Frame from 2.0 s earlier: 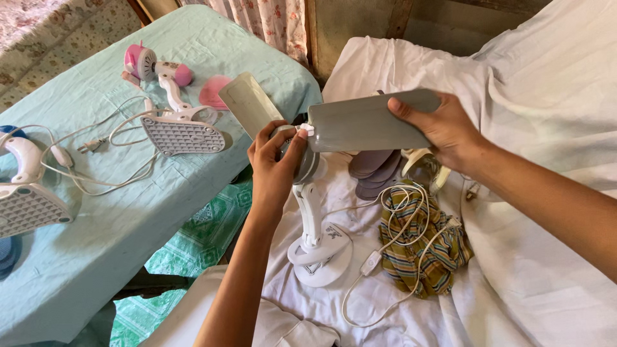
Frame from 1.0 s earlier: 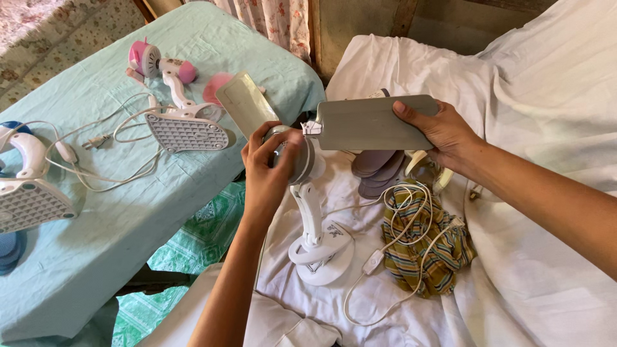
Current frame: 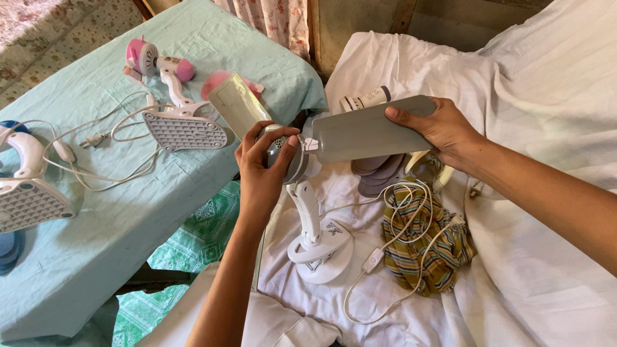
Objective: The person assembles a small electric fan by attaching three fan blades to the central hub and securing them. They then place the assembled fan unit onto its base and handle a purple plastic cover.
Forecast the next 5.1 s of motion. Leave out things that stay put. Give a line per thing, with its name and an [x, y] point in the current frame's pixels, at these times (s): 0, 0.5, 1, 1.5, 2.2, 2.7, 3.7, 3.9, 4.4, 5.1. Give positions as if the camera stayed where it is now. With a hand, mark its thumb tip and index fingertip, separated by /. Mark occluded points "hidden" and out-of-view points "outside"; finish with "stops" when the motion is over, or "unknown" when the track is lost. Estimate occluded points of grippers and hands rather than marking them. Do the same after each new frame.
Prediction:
white clip fan with grey hub: [289, 158] [291, 158] [291, 158] [289, 158] [288, 158] [286, 159] [286, 159] [286, 161] [290, 161] [276, 162]
grey fan blade: [373, 130] [374, 130] [373, 129] [372, 129] [370, 132] [369, 133] [368, 132] [369, 135] [371, 131] [356, 151]
left hand: [294, 143]/[293, 133] [298, 143]/[295, 133] [298, 142]/[295, 133] [296, 143]/[294, 133] [291, 141]/[290, 134] [290, 139]/[288, 132] [289, 144]/[285, 136] [289, 147]/[286, 139] [299, 149]/[293, 140] [281, 148]/[279, 139]
right hand: [393, 112]/[393, 115] [394, 112]/[393, 116] [394, 112]/[394, 115] [389, 113]/[392, 113] [388, 116]/[391, 116] [387, 119]/[389, 116] [377, 121]/[388, 109] [377, 122]/[389, 112] [377, 116]/[391, 104] [358, 132]/[373, 128]

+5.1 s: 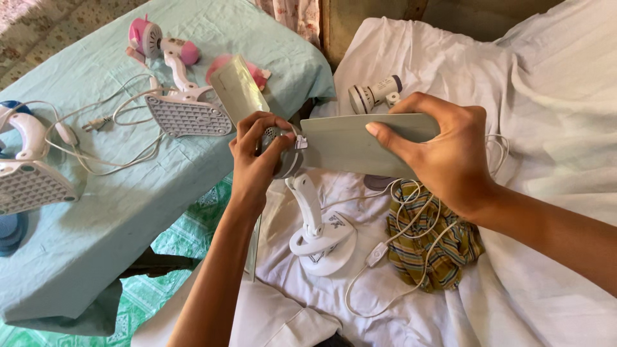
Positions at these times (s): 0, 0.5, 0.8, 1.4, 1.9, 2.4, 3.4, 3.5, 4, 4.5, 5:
white clip fan with grey hub: [284, 152] [290, 151] [291, 152] [291, 147] [290, 147] [309, 142] [313, 142] [312, 147] [310, 138] stops
grey fan blade: [370, 145] [375, 136] [377, 136] [375, 130] [374, 141] [398, 204] [386, 222] [383, 228] [387, 218] stops
left hand: [290, 138]/[288, 129] [297, 142]/[292, 123] [301, 146]/[295, 125] [301, 143]/[295, 122] [299, 144]/[294, 123] [315, 142]/[304, 107] [328, 119]/[299, 122] [326, 125]/[297, 126] [319, 161]/[306, 161] [332, 170]/[325, 170] [322, 182]/[322, 153]
right hand: [374, 124]/[390, 120] [378, 122]/[396, 109] [381, 116]/[399, 104] [376, 115]/[395, 105] [373, 122]/[390, 114] [370, 189]/[360, 183] [349, 206]/[348, 213] [349, 206]/[348, 212] [352, 198]/[346, 194] [350, 202]/[341, 194] [350, 198]/[345, 198]

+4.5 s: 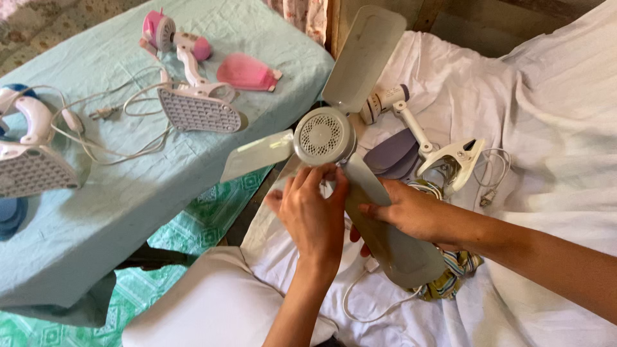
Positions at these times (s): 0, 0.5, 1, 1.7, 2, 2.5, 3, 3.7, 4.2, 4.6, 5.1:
white clip fan with grey hub: [323, 137] [320, 137] [321, 137] [327, 145] [323, 150] [349, 144] [353, 156] [343, 153] [340, 155] [344, 163] [343, 168]
grey fan blade: [390, 224] [390, 224] [389, 223] [389, 226] [390, 227] [444, 144] [456, 132] [456, 176] [438, 208] [439, 231] [431, 246]
left hand: [340, 172]/[332, 171] [329, 183]/[331, 155] [334, 200]/[340, 165] [332, 108]/[327, 114] [321, 113]/[315, 123] [333, 153]/[335, 157] [331, 166]/[339, 165] [321, 180]/[311, 168] [355, 188]/[307, 134] [359, 200]/[312, 138] [355, 206]/[312, 139]
right hand: [356, 205]/[347, 196] [356, 201]/[350, 201] [355, 196]/[346, 199] [354, 201]/[355, 213] [355, 210]/[353, 219] [431, 129]/[438, 112] [404, 178]/[402, 110] [389, 198]/[395, 136] [374, 195]/[393, 163] [377, 181]/[375, 192] [366, 204]/[361, 193]

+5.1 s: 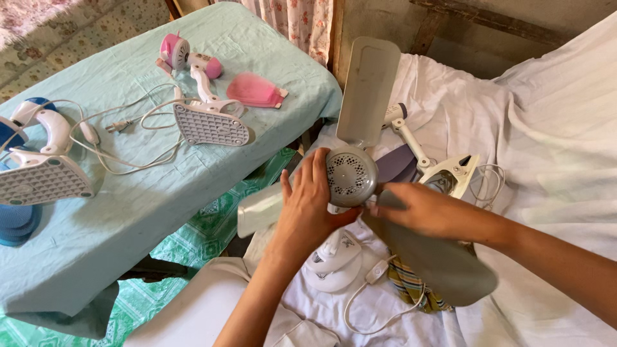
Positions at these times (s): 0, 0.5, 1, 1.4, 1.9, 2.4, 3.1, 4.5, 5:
white clip fan with grey hub: [348, 175] [344, 178] [333, 176] [325, 177] [312, 173] [306, 176] [312, 145] [359, 179] [357, 162]
grey fan blade: [431, 249] [426, 253] [437, 203] [436, 188] [416, 171] [399, 131] [375, 209] [441, 232] [425, 230]
left hand: [359, 211]/[320, 148] [356, 212]/[319, 145] [355, 209]/[301, 157] [350, 206]/[295, 163] [333, 200]/[284, 160] [332, 196]/[281, 174] [337, 200]/[316, 173] [348, 191]/[313, 155] [371, 310]/[382, 278]
right hand: [370, 209]/[364, 200] [367, 216]/[372, 207] [392, 181]/[410, 168] [325, 205]/[335, 138] [306, 165]/[311, 136] [324, 223]/[343, 189] [325, 193]/[324, 183] [325, 230]/[330, 223] [334, 229]/[338, 224]

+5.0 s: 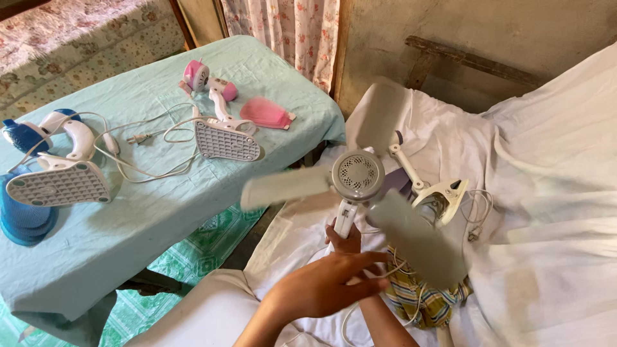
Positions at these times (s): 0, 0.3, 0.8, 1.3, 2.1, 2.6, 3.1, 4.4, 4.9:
white clip fan with grey hub: [358, 175] [384, 186] [397, 154] [325, 212] [308, 205] [325, 210] [295, 207] [296, 216] [289, 208]
grey fan blade: [419, 239] [468, 210] [479, 202] [418, 258] [400, 247] [411, 260] [389, 253] [384, 280] [375, 270]
left hand: [377, 287]/[386, 264] [299, 247]/[308, 237] [332, 242]/[296, 200] [328, 242]/[319, 236] [325, 231]/[316, 223] [337, 242]/[329, 227] [317, 231]/[311, 222] [315, 239]/[315, 233] [319, 231]/[318, 225]
right hand: [336, 237]/[339, 233] [342, 233]/[347, 231] [336, 214]/[341, 214] [322, 252]/[329, 236] [372, 246]/[381, 233] [324, 247]/[335, 233] [327, 262]/[335, 254] [318, 239]/[324, 229] [366, 254]/[370, 253]

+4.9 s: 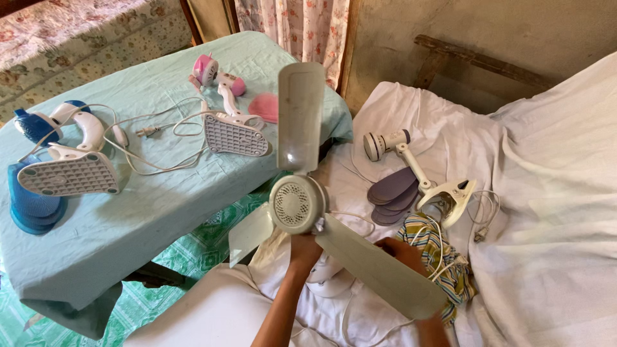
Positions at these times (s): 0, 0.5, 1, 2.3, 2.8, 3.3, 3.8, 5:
white clip fan with grey hub: [296, 203] [249, 199] [271, 209] [259, 204] [312, 212] [304, 197] [367, 128] [470, 69]
grey fan blade: [381, 268] [310, 253] [351, 272] [334, 256] [398, 279] [392, 256] [472, 157] [534, 75]
left hand: [326, 228]/[325, 222] [301, 221]/[299, 218] [315, 229]/[315, 223] [310, 225]/[309, 217] [330, 234]/[331, 224] [334, 221]/[332, 210] [396, 176]/[381, 174] [448, 138]/[451, 113]
right hand: [372, 252]/[377, 251] [416, 256]/[420, 262] [333, 216]/[335, 220] [374, 222]/[374, 223] [347, 233]/[345, 232] [446, 229]/[442, 236] [374, 207]/[393, 178] [443, 116]/[440, 114]

